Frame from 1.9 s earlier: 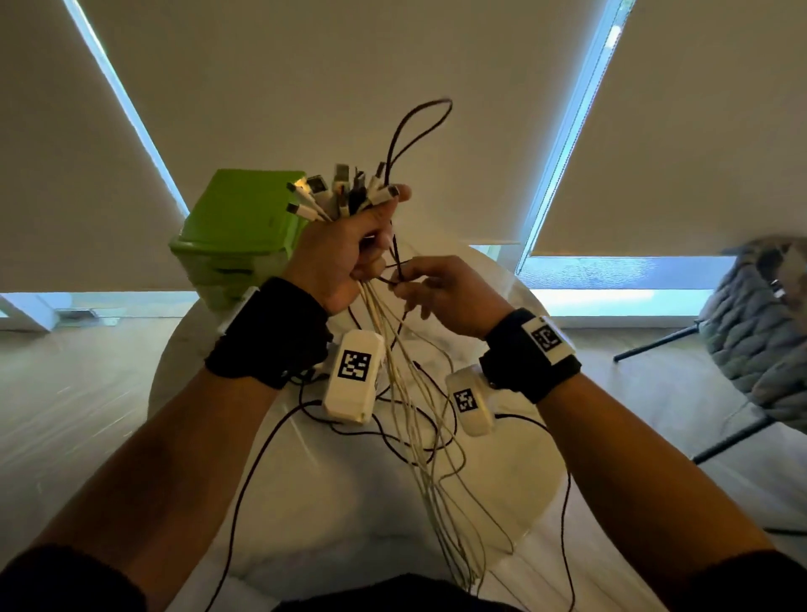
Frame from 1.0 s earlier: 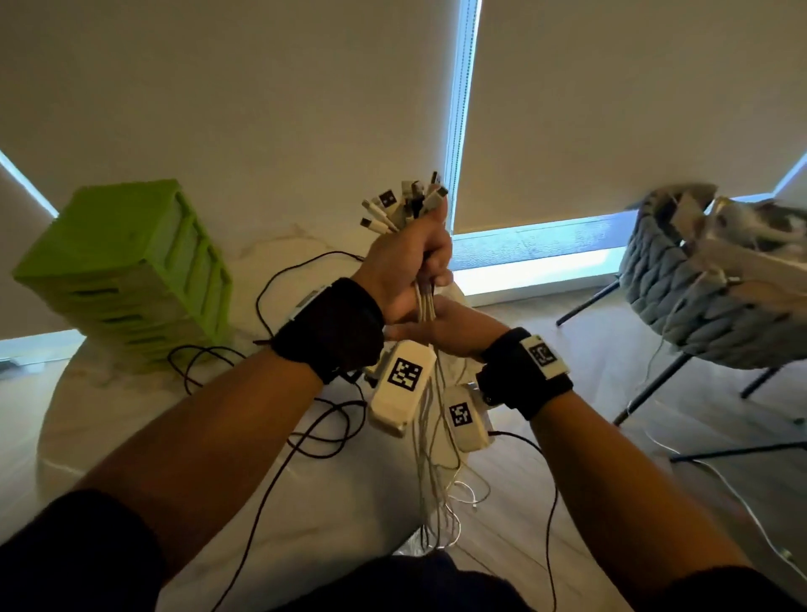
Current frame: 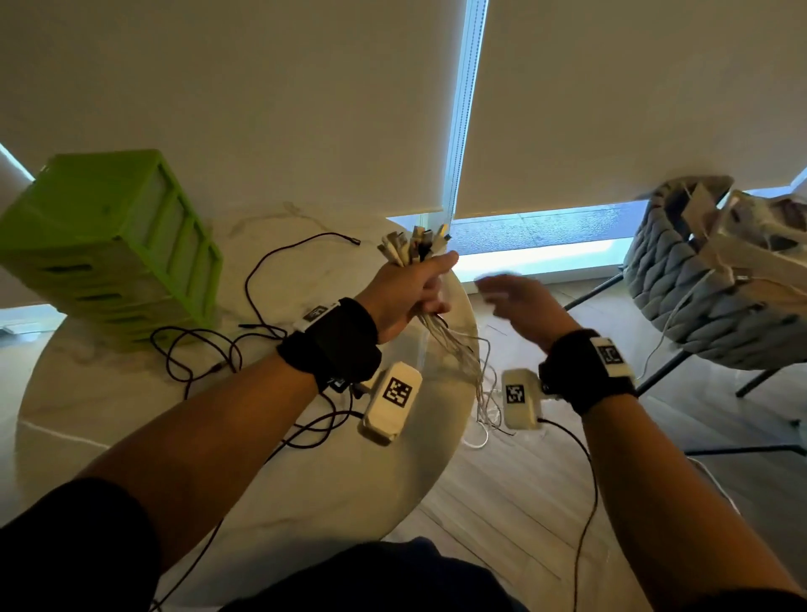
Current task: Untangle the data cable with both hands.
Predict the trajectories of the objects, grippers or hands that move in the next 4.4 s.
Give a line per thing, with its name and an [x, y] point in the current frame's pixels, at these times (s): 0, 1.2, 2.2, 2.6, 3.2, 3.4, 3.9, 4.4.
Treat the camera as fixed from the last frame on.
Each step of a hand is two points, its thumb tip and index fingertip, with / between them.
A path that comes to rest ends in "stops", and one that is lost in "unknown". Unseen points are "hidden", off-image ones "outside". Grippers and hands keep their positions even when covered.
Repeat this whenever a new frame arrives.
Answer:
bundle of white and black data cables: [438, 328] [321, 360] [291, 362] [284, 363] [158, 388] [129, 404] [140, 420] [147, 419]
black data cable: [195, 351] [195, 351] [195, 351] [195, 351] [195, 351] [195, 351] [157, 346] [142, 355]
left hand: [456, 258]/[435, 275] [325, 299]/[319, 304] [304, 288]/[300, 303] [277, 276]/[280, 293] [138, 313]/[152, 323] [106, 329]/[128, 343] [113, 345]/[128, 359] [130, 355]/[141, 364]
right hand: [490, 312]/[472, 289] [298, 287]/[289, 279] [266, 267]/[257, 267] [177, 260]/[195, 270] [196, 350]/[208, 354] [251, 400]/[270, 390] [193, 390]/[194, 374] [193, 336]/[200, 339]

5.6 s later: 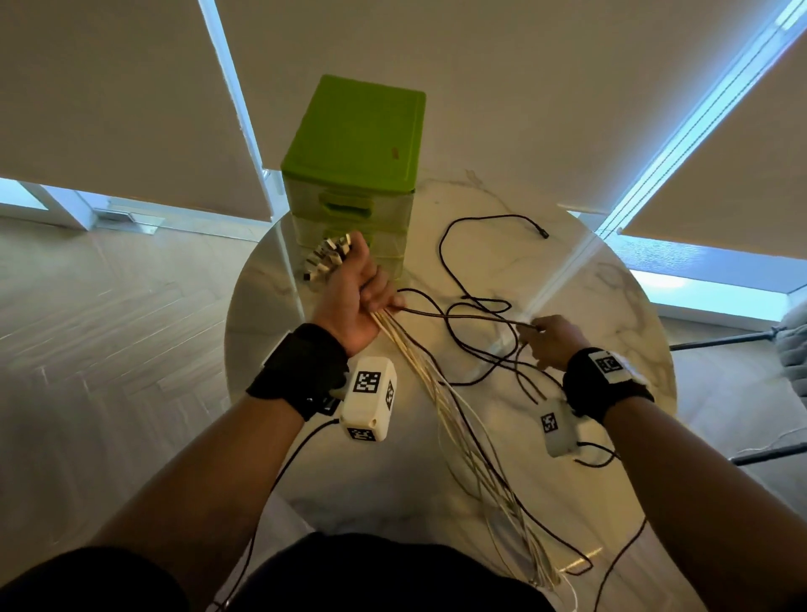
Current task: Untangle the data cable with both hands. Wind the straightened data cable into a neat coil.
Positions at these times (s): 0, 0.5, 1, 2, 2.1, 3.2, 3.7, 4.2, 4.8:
bundle of white and black data cables: [401, 341] [475, 357] [524, 369] [773, 422] [780, 421] outside [708, 436] [682, 416] [670, 408]
black data cable: [467, 318] [762, 322] outside outside outside outside hidden hidden hidden
left hand: [355, 233]/[364, 281] [526, 283]/[532, 299] [573, 272]/[591, 289] outside outside outside [685, 375]/[705, 391] [669, 324]/[697, 334] [672, 323]/[700, 347]
right hand: [521, 320]/[520, 341] [628, 179]/[574, 199] [581, 306]/[536, 321] [747, 447]/[691, 384] [732, 428]/[706, 362] [727, 444]/[710, 403] [720, 322]/[682, 319] [667, 289]/[648, 270] [704, 229]/[657, 286]

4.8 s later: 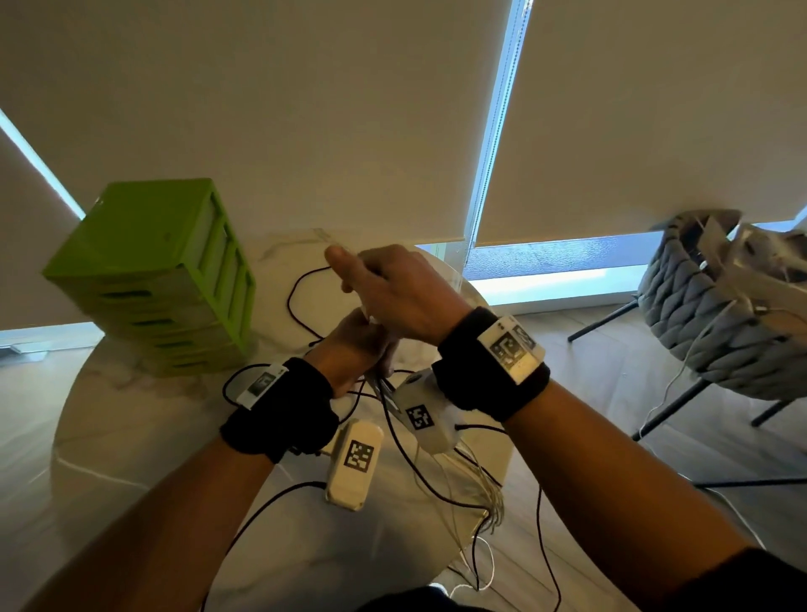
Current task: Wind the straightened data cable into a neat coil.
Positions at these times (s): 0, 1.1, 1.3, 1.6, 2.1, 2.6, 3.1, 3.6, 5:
bundle of white and black data cables: [388, 397] [339, 356] [342, 338] [327, 352] [365, 366] [487, 344] [553, 228] [596, 256] [519, 340]
left hand: [395, 324]/[407, 339] [312, 268]/[299, 313] [285, 270]/[291, 316] [298, 296]/[307, 328] [395, 384]/[381, 378] [474, 321]/[440, 355] [514, 318]/[500, 315] [582, 333]/[585, 331] [464, 317]/[481, 299]
right hand: [328, 249]/[354, 297] [330, 367]/[328, 373] [350, 349]/[365, 369] [354, 355]/[365, 386] [368, 358]/[388, 384] [471, 382]/[487, 406] [566, 307]/[576, 341] [558, 285]/[532, 297] [618, 385]/[603, 369]

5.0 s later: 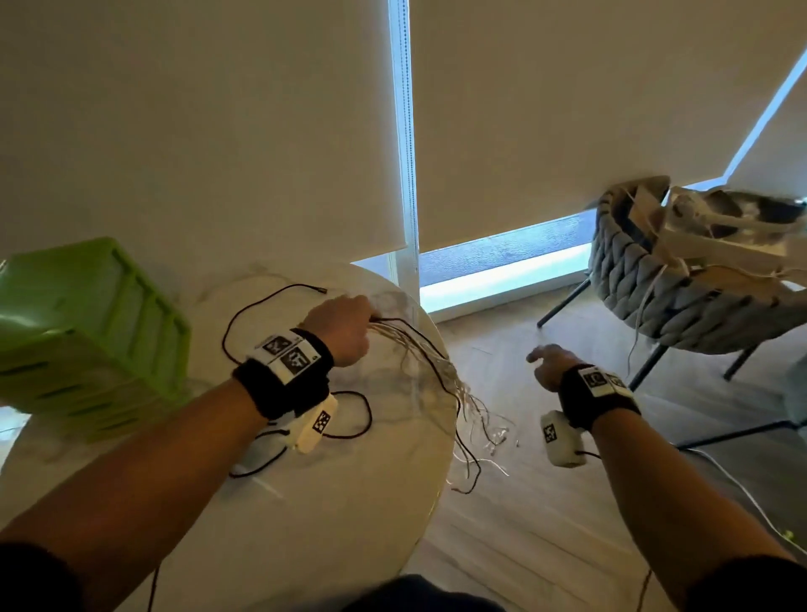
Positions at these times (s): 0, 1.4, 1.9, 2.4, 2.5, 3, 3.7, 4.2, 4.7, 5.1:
bundle of white and black data cables: [422, 347] [218, 456] [116, 480] [103, 555] [103, 551] [125, 507] [158, 495] [136, 477] [83, 446] [161, 457]
long black data cable: [230, 341] [230, 341] [230, 341] [230, 341] [230, 341] [230, 341] [196, 416] [147, 464] [217, 388] [217, 385]
left hand: [363, 334]/[382, 312] [203, 396]/[168, 415] [143, 511]/[108, 506] [125, 483]/[115, 488] [125, 478]/[115, 483] [146, 446]/[139, 444] [150, 414]/[161, 425] [133, 395]/[142, 414] [62, 349]/[82, 353] [196, 388]/[210, 373]
right hand: [541, 371]/[528, 357] [199, 389]/[213, 391] [73, 455]/[63, 457] [41, 452]/[60, 481] [47, 447]/[61, 475] [97, 417]/[107, 437] [210, 382]/[209, 393] [159, 438]/[163, 446] [307, 346]/[320, 360] [171, 296]/[186, 342]

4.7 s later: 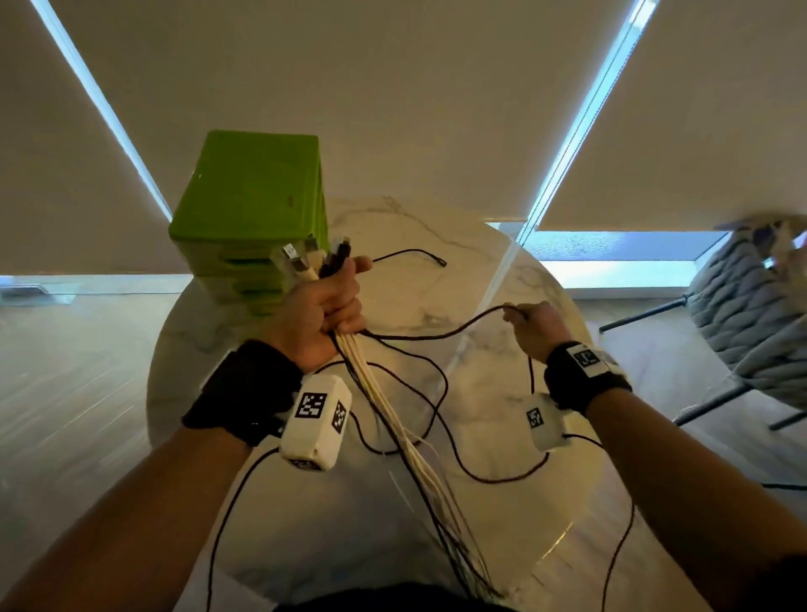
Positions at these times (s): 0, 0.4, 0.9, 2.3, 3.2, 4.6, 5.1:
bundle of white and black data cables: [359, 366] [398, 391] [450, 378] [501, 361] [583, 365] [685, 422] [655, 376]
long black data cable: [448, 334] [520, 346] [655, 277] [637, 276] [738, 329] outside hidden
left hand: [354, 260]/[367, 269] [441, 331]/[454, 319] [469, 274]/[482, 286] [511, 229]/[520, 253] [636, 275]/[638, 288] [684, 359]/[708, 372] [670, 274]/[681, 295]
right hand: [504, 309]/[503, 326] [486, 234]/[477, 286] [474, 399]/[445, 393] [514, 367]/[504, 341] [651, 414]/[641, 403] [707, 277]/[662, 280] [671, 318]/[639, 293]

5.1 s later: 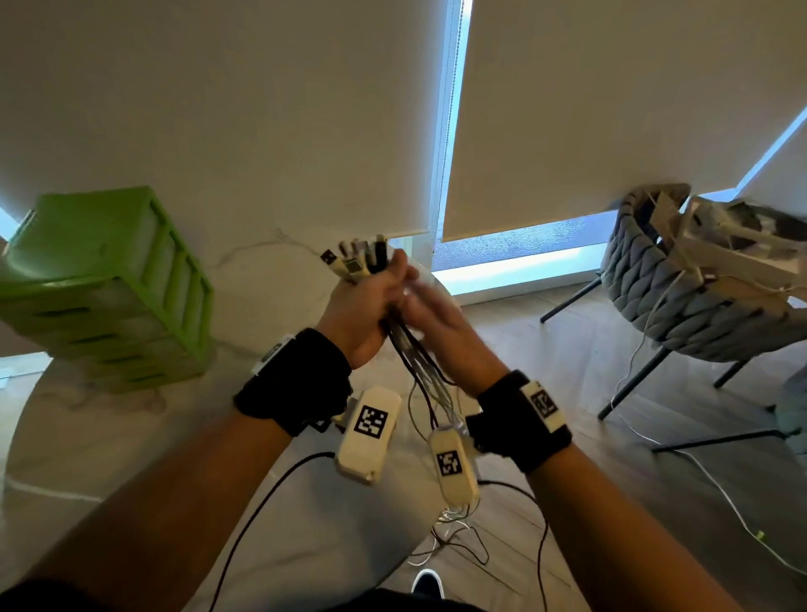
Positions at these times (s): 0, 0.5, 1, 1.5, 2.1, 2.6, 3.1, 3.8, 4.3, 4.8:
bundle of white and black data cables: [410, 351] [367, 327] [368, 334] [385, 342] [375, 309] [426, 339] [430, 330] [437, 311] [417, 305] [425, 285]
left hand: [406, 257]/[412, 274] [325, 225]/[342, 239] [330, 232]/[332, 284] [339, 206]/[337, 262] [353, 243]/[381, 253] [406, 261]/[410, 308] [384, 141]/[360, 204] [481, 321]/[450, 320] [437, 269]/[413, 288] [441, 257]/[420, 270]
right hand: [406, 295]/[390, 279] [387, 358]/[377, 369] [374, 348]/[375, 372] [401, 374]/[408, 392] [397, 333]/[416, 374] [404, 354]/[421, 374] [470, 409]/[489, 423] [451, 328]/[460, 323] [460, 335]/[480, 358] [496, 350]/[510, 357]

